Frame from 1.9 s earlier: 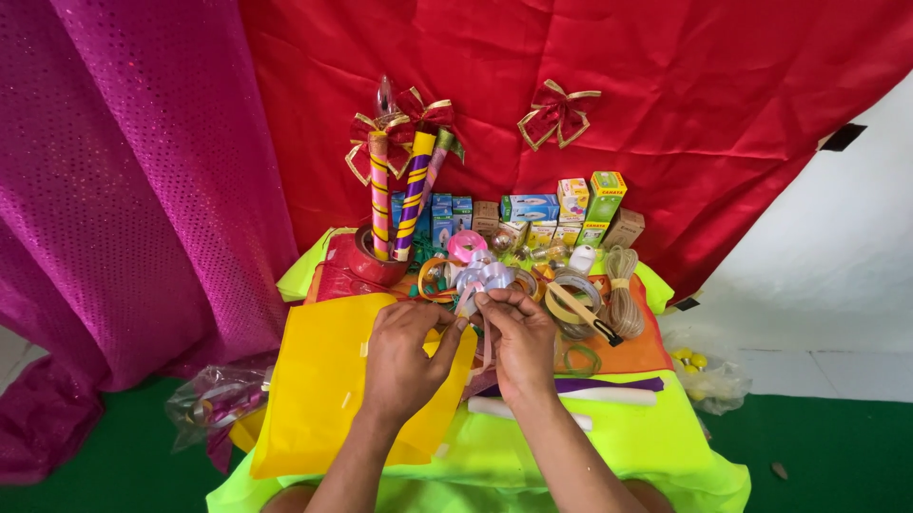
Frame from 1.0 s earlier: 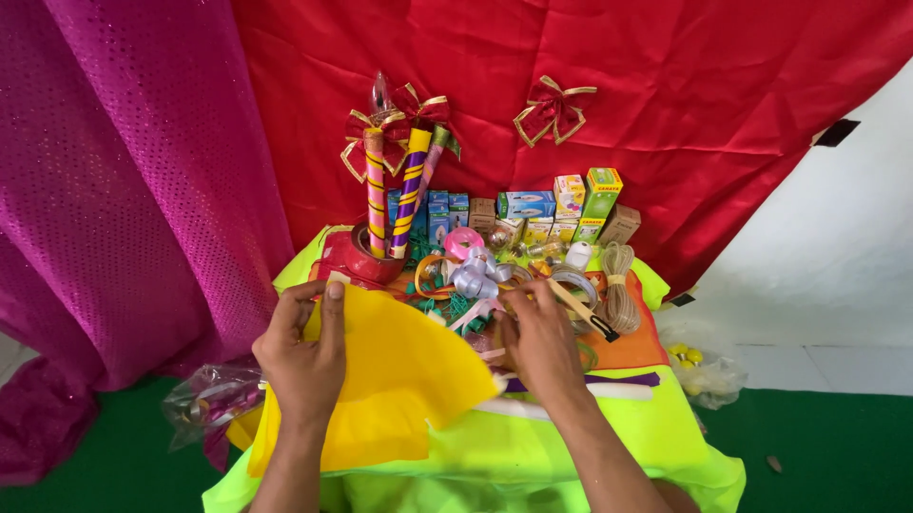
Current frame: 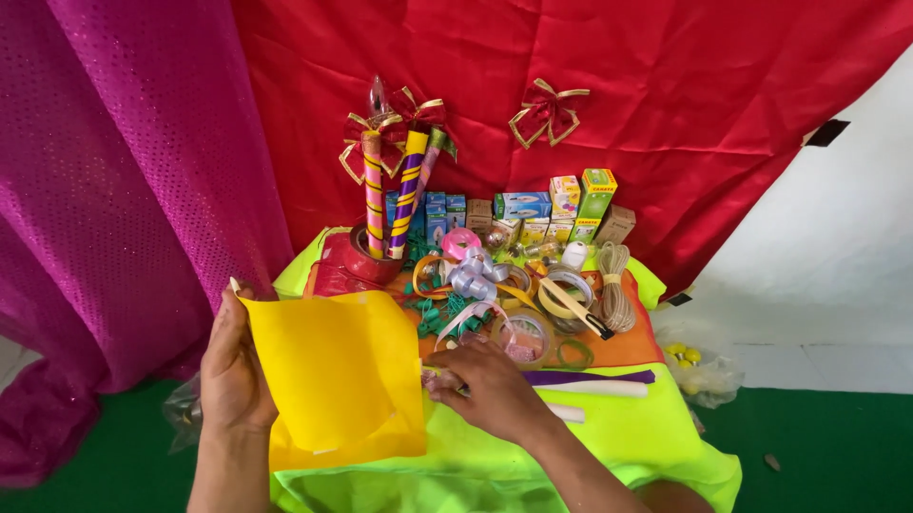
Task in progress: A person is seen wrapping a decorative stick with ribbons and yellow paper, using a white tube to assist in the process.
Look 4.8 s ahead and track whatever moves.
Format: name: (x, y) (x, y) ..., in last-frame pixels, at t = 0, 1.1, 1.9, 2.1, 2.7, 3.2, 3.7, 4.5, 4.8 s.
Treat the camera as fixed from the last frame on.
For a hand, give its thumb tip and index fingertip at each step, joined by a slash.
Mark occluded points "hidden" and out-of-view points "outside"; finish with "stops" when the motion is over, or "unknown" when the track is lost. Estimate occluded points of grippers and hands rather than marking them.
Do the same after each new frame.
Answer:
yellow paper sheet with tape tabs: (335, 368) (349, 327) (358, 362) (357, 366) (329, 337) (299, 317) (302, 319) (380, 380) (380, 380)
long white tube: (596, 386) (596, 386) (596, 386) (593, 394) (579, 389) (572, 397) (578, 363) (526, 359) (506, 350)
purple ribbon strip: (585, 376) (585, 376) (585, 376) (575, 400) (523, 388) (513, 375) (627, 387) stops
left hand: (223, 300)/(248, 296) (179, 301)/(239, 293) (305, 339)/(328, 305) (313, 334)/(332, 308) (295, 307)/(269, 286) (255, 304)/(260, 284) (269, 294)/(279, 281) (452, 339)/(455, 320) (456, 331)/(459, 337)
right hand: (436, 392)/(433, 364) (427, 347)/(431, 336) (520, 367)/(515, 350) (587, 392)/(582, 381) (602, 391)/(594, 377) (598, 399)/(605, 386) (595, 352)/(575, 359) (538, 353)/(518, 354) (511, 349)/(497, 355)

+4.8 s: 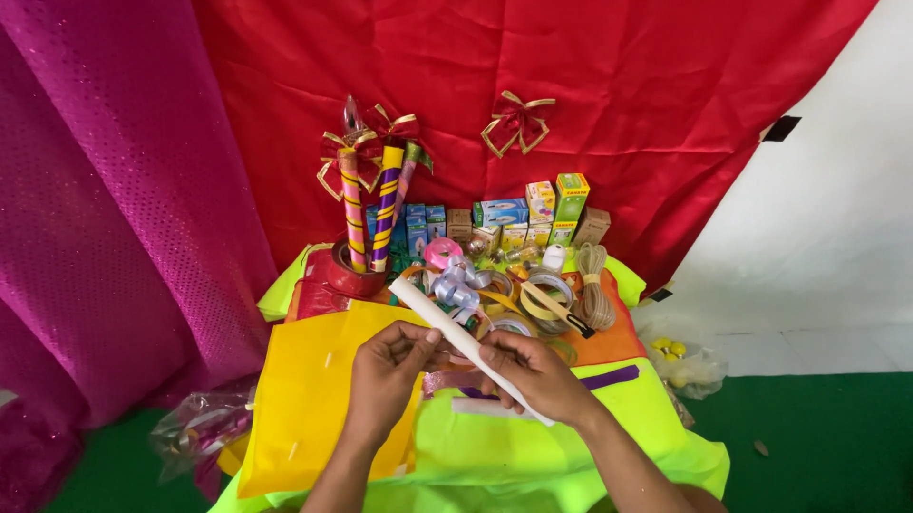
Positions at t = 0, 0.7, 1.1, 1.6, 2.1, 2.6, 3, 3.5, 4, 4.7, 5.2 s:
yellow paper sheet with tape tabs: (345, 385) (345, 385) (345, 385) (345, 385) (345, 385) (364, 393) (364, 368) (372, 335) (403, 328) (422, 324) (364, 327)
long white tube: (471, 351) (495, 311) (494, 313) (514, 303) (522, 304) (503, 315) (477, 345) (500, 313) (424, 340) (434, 339) (509, 311)
left hand: (432, 338)/(436, 345) (483, 426)/(472, 447) (489, 460)/(492, 453) unknown
right hand: (487, 353)/(475, 360) (515, 314)/(502, 320) (516, 317)/(503, 320) (536, 304)/(512, 303) (538, 303)/(519, 307) (518, 314)/(508, 319) (484, 345)/(477, 345) (511, 321)/(497, 313) (437, 368)/(439, 347) (442, 363)/(449, 330) (518, 334)/(516, 306)

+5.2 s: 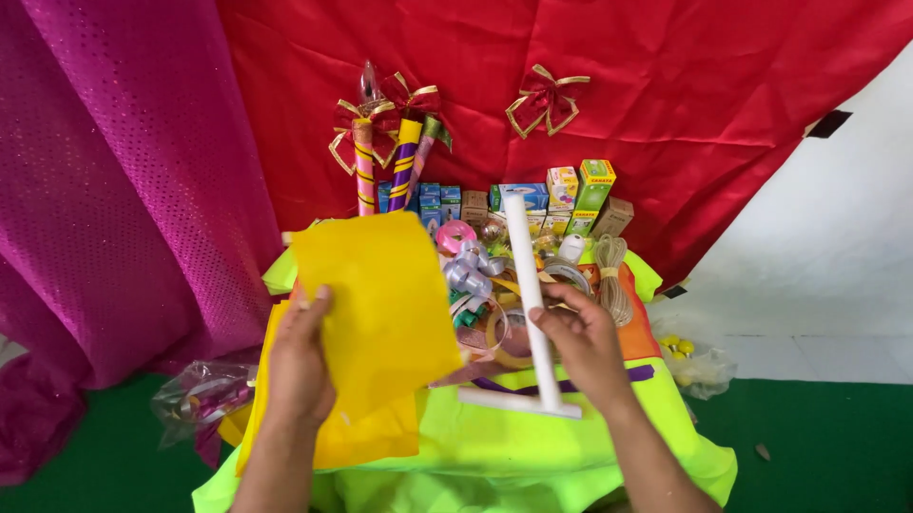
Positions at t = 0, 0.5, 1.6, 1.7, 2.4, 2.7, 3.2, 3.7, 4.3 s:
yellow paper sheet with tape tabs: (377, 311) (371, 317) (358, 338) (365, 345) (464, 422) (469, 413) (455, 408) (449, 412) (441, 399)
long white tube: (532, 302) (535, 360) (545, 405) stops
short white tube: (519, 403) (519, 403) (512, 405) (513, 403) (507, 350) (504, 347) (484, 357) (482, 359) (476, 334)
left hand: (321, 297)/(334, 296) (312, 295)/(331, 277) (328, 305)/(332, 293) (337, 311)/(336, 291) (453, 390)/(474, 344) (455, 386)/(472, 338) (452, 363)/(451, 339) (452, 367)/(446, 344) (433, 347)/(426, 316)
right hand: (534, 323)/(533, 294) (555, 373)/(548, 356) (533, 420)/(528, 401) (536, 418)/(528, 400) (528, 367)/(520, 344) (521, 368)/(515, 347) (501, 383)/(498, 356) (503, 381)/(501, 354) (519, 368)/(514, 319)

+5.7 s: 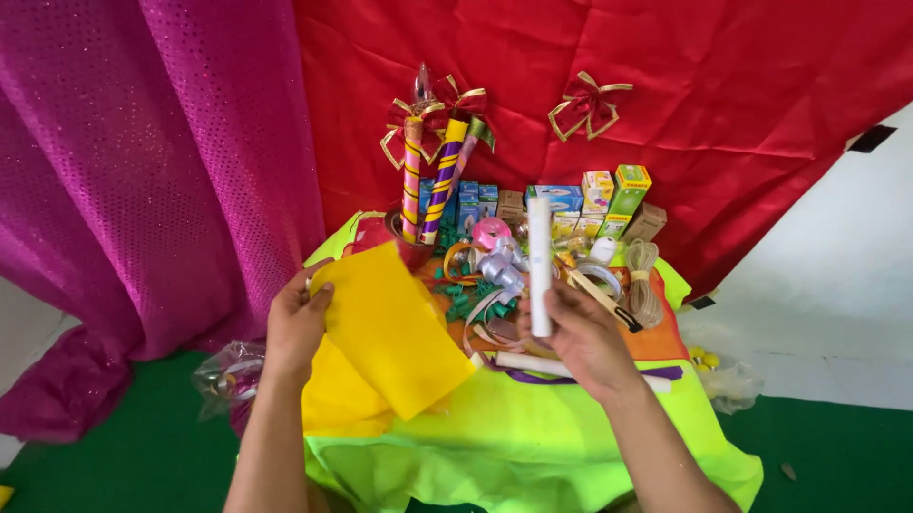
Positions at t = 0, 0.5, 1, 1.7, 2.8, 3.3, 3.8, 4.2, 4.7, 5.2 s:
yellow paper sheet with tape tabs: (392, 328) (404, 332) (388, 350) (346, 309) (374, 335) (359, 337) (366, 329) (401, 342) (387, 348) (371, 346)
short white tube: (539, 268) (468, 299) (464, 283) (441, 298) (452, 327) (441, 313) (454, 318) (473, 297) (450, 300) (450, 292)
left hand: (326, 287)/(326, 266) (382, 291)/(385, 262) (359, 337)/(350, 289) (272, 294)/(260, 265) (343, 353)/(338, 315) (330, 331)/(325, 285) (358, 350)/(355, 284) (369, 339)/(367, 300) (348, 345)/(346, 323) (313, 331)/(301, 304)
right hand: (550, 294)/(538, 291) (436, 338)/(447, 313) (429, 311)/(446, 305) (436, 341)/(441, 316) (436, 354)/(440, 352) (435, 347)/(438, 342) (437, 328)/(438, 333) (430, 334)/(457, 325) (428, 352)/(442, 332) (432, 331)/(443, 316)

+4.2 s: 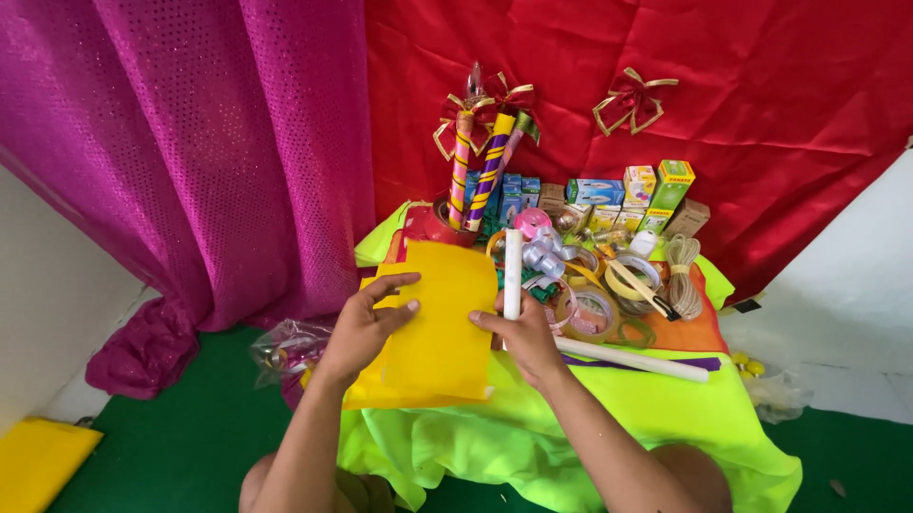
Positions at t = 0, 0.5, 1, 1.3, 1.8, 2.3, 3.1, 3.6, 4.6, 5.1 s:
yellow paper sheet with tape tabs: (442, 321) (427, 328) (414, 323) stops
short white tube: (512, 282) (489, 286) (490, 277) (460, 283) (437, 313) (465, 326) (473, 334) (479, 331) (475, 318) (496, 272)
yellow paper sheet with folded edge: hidden hidden hidden (333, 356) (333, 356) (320, 363) (314, 361) (296, 377) (311, 410) (305, 416)
left hand: (413, 314)/(412, 279) (391, 323)/(390, 303) (362, 306)/(351, 281) (329, 352)/(329, 343) (341, 433)/(338, 420) (344, 419)/(338, 421) (353, 411)/(353, 401) (282, 413)/(272, 412) (314, 468)/(296, 482) (305, 476)/(294, 481)
right hand: (469, 315)/(495, 309) (466, 334)/(480, 316) (471, 313)/(482, 300) (449, 307)/(454, 302) (434, 332)/(440, 321) (456, 347)/(461, 334) (465, 354)/(467, 337) (467, 352)/(470, 336) (466, 338)/(470, 324) (482, 302)/(483, 284)

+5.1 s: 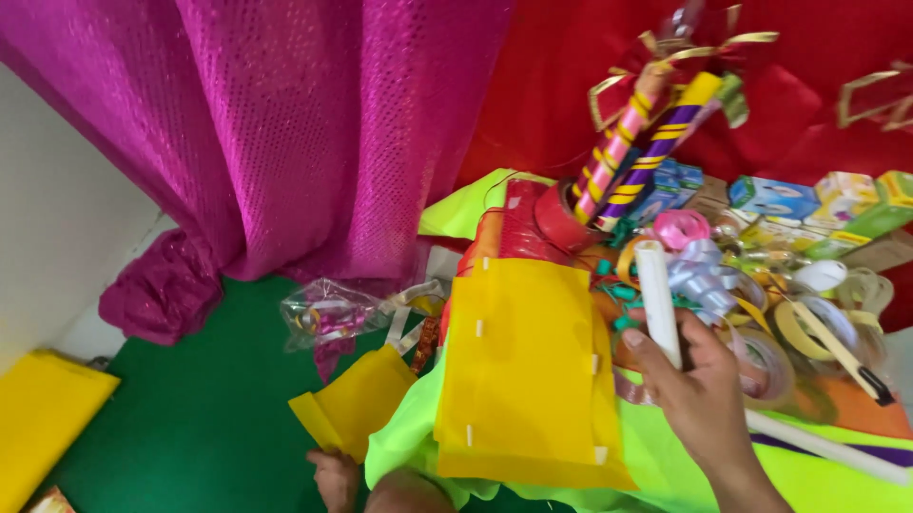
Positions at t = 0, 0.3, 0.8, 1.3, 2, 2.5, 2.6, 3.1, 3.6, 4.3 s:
long white tube: (820, 446) (820, 446) (820, 446) (820, 446) (820, 446) (820, 446) (820, 446) (820, 446) (820, 446) (759, 416)
short white tube: (659, 305) (632, 302) (623, 335) (641, 316) (619, 312) (700, 336) (727, 344) (746, 385) (749, 448) (755, 462)
yellow paper sheet with folded edge: (357, 403) (348, 401) (443, 348) (606, 375) (579, 365) (615, 400) (683, 455) outside (706, 483) (738, 485)
left hand: (337, 448)/(325, 450) (322, 402)/(321, 407) (273, 341)/(318, 269) (432, 303)/(400, 242) (448, 328)/(434, 286) (427, 311)/(452, 234) (462, 290)/(503, 248) (610, 405)/(607, 387) (563, 350)/(550, 345) (572, 327)/(578, 337)
right hand: (635, 342)/(632, 315) (628, 336)/(619, 320) (611, 353)/(605, 334) (604, 350)/(602, 346) (592, 338)/(601, 321) (667, 353)/(661, 335) (684, 367)/(676, 350) (741, 419)/(735, 392) (770, 477)/(768, 448) (791, 452)/(788, 426)

